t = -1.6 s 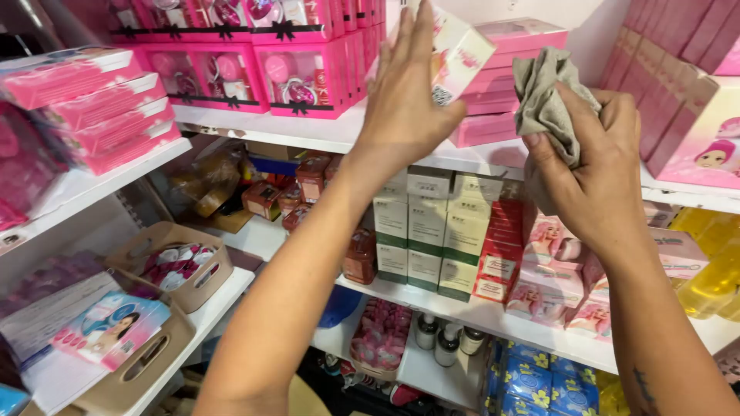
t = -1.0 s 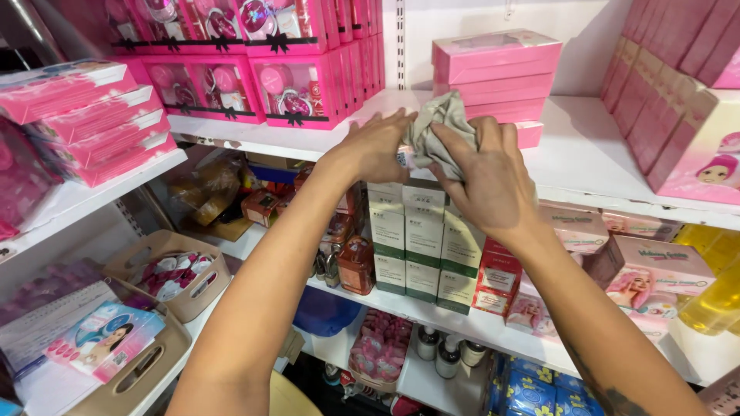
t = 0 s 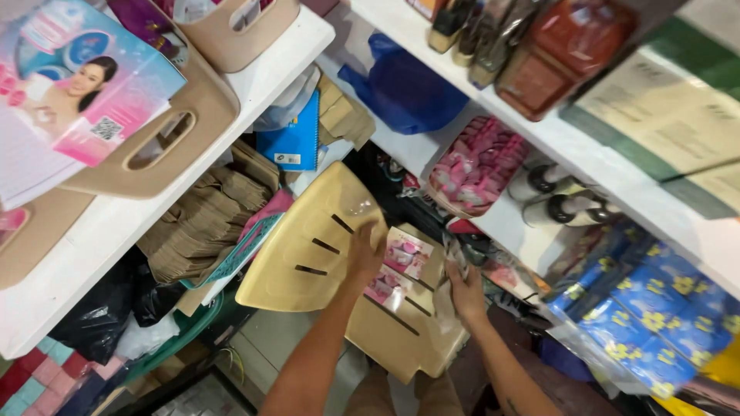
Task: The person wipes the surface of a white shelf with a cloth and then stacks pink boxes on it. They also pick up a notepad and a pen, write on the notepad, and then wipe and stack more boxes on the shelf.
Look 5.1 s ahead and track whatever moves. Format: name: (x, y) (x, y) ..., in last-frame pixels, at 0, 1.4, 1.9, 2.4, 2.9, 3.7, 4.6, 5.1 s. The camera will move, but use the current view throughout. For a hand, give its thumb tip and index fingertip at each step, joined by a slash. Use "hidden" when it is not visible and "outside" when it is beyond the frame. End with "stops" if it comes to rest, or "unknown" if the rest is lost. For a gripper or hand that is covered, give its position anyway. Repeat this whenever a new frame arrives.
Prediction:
grey-green cloth: (451, 277) (402, 236) (391, 288) (428, 258) (484, 334) (505, 252) hidden hidden
small pink and cream box with QR code: (387, 287) (377, 264) (370, 253) (395, 262) (445, 261) (414, 334) hidden hidden
left hand: (384, 239)/(374, 220) (364, 247)/(378, 250) (336, 238)/(373, 235) (366, 233)/(395, 224) (396, 226)/(401, 209) (349, 284)/(442, 263) unknown
right hand: (448, 263)/(456, 255) (392, 259)/(409, 233) (418, 333)/(388, 298) (431, 299)/(426, 262) (482, 282)/(470, 265) (477, 277)/(499, 233) unknown

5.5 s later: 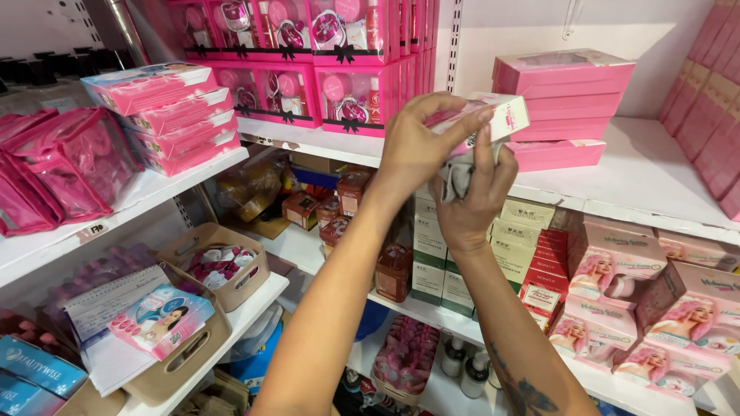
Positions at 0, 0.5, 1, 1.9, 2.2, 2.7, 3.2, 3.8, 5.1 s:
grey-green cloth: (462, 176) (503, 194) (488, 182) outside outside outside (379, 400) outside (444, 397)
small pink and cream box with QR code: (486, 120) (435, 118) (460, 128) hidden hidden hidden hidden (480, 160) (480, 160)
pink facial set box: hidden hidden hidden outside outside outside outside outside (411, 388)
left hand: (479, 118)/(462, 106) (443, 116)/(396, 101) (469, 128)/(420, 117) outside outside outside outside (307, 404)/(337, 400) (379, 381)/(393, 368)
right hand: (435, 163)/(490, 133) (484, 175)/(532, 134) (473, 169)/(494, 137) outside outside outside (367, 393)/(379, 377) outside outside/(438, 382)

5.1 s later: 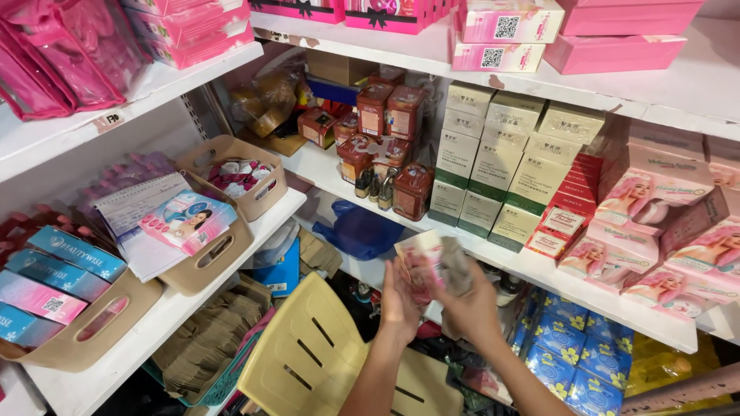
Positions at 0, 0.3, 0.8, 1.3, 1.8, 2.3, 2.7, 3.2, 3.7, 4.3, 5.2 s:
grey-green cloth: (453, 272) (386, 286) (413, 259) (599, 120) (688, 54) (716, 94) stops
pink facial set box: (421, 266) (427, 262) (434, 263) (497, 206) (488, 130) outside outside outside outside outside outside
stack of three pink boxes: (630, 16) (630, 16) (630, 16) (630, 16) (630, 16) (630, 16) (630, 16) (630, 16) outside outside outside
left hand: (390, 263)/(404, 256) (386, 272)/(415, 265) (404, 257)/(437, 248) (458, 181)/(520, 163) (448, 135)/(471, 95) outside outside outside outside outside (684, 30)/outside
right hand: (433, 286)/(448, 258) (385, 319)/(382, 285) (430, 286)/(426, 249) (600, 148)/(670, 112) (687, 49)/outside (601, 76)/(571, 30) outside outside outside outside (697, 1)/outside

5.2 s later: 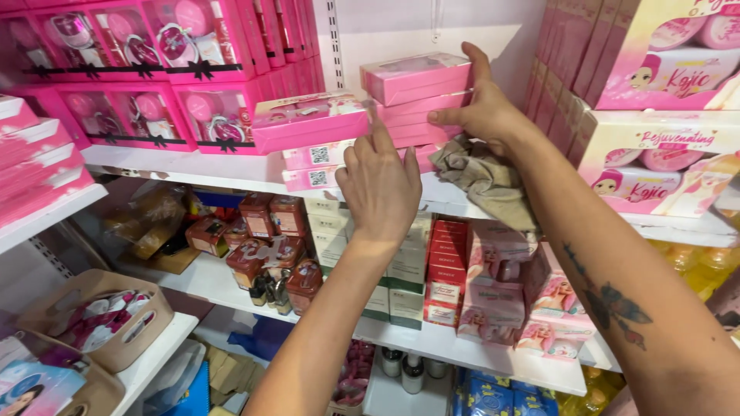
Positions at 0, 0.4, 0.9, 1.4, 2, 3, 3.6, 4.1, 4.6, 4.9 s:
stack of three pink boxes: (419, 99) (434, 98) (425, 100) (411, 109) (407, 16) outside outside outside outside outside
left hand: (415, 151)/(371, 115) (427, 144)/(373, 109) (405, 147)/(366, 103) (388, 140)/(359, 65) (383, 76)/outside outside outside outside outside outside
right hand: (432, 121)/(466, 44) (438, 117)/(486, 40) (438, 104)/(478, 51) (436, 147)/(455, 52) (450, 65)/outside outside outside outside outside outside

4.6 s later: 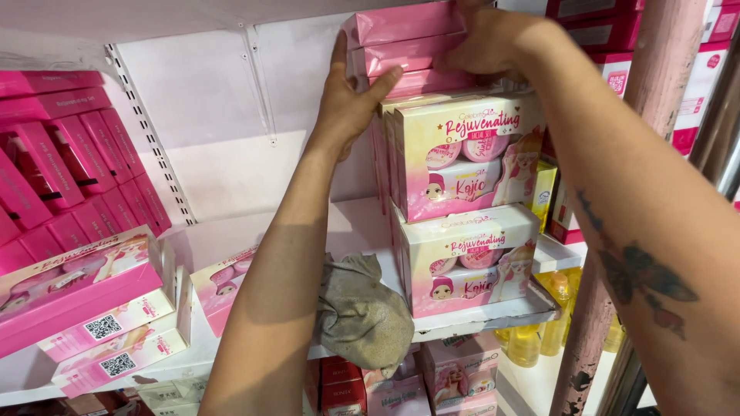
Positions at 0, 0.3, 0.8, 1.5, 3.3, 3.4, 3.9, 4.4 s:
pink facial set box: (75, 289) (75, 289) (75, 289) (75, 289) (75, 289) (75, 289) (91, 273) (95, 271)
left hand: (395, 72)/(339, 25) (399, 75)/(349, 23) (398, 77)/(352, 31) (375, 45)/(358, 41) (179, 106)/(173, 113) (99, 130)/(88, 131) (36, 269)/(54, 283) (28, 276)/(43, 275)
right hand: (446, 66)/(458, 12) (466, 73)/(468, 20) (476, 60)/(469, 34) (467, 62)/(465, 51) (225, 187)/(241, 135) (193, 238)/(199, 158) (148, 302)/(130, 239) (236, 309)/(224, 265)

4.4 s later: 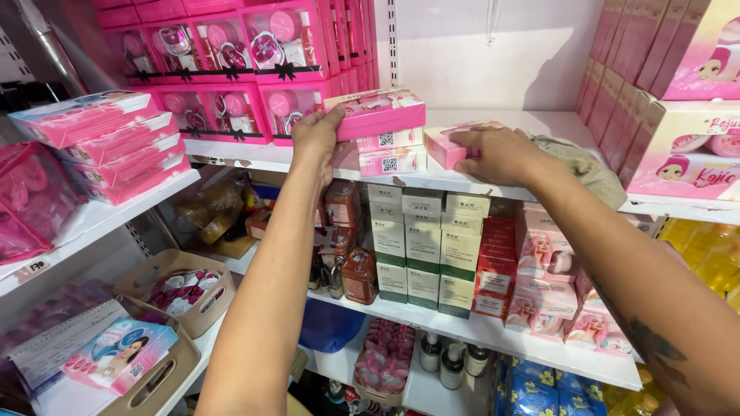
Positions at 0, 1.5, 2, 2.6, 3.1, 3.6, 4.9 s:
pink facial set box: (376, 113) (348, 126) (357, 124) (366, 128) (375, 130) (394, 114) outside
pink facial set box: (457, 144) (386, 96) (388, 96) (371, 97) (362, 100) (386, 80) outside
left hand: (342, 106)/(343, 110) (331, 122)/(327, 115) (327, 117)/(335, 116) (314, 111)/(329, 115) (337, 106)/(316, 111) (369, 105)/(342, 85) outside
right hand: (459, 169)/(452, 135) (419, 122)/(396, 98) (398, 124)/(408, 82) (405, 108)/(392, 83) (393, 107)/(376, 82) (424, 105)/(420, 60) outside

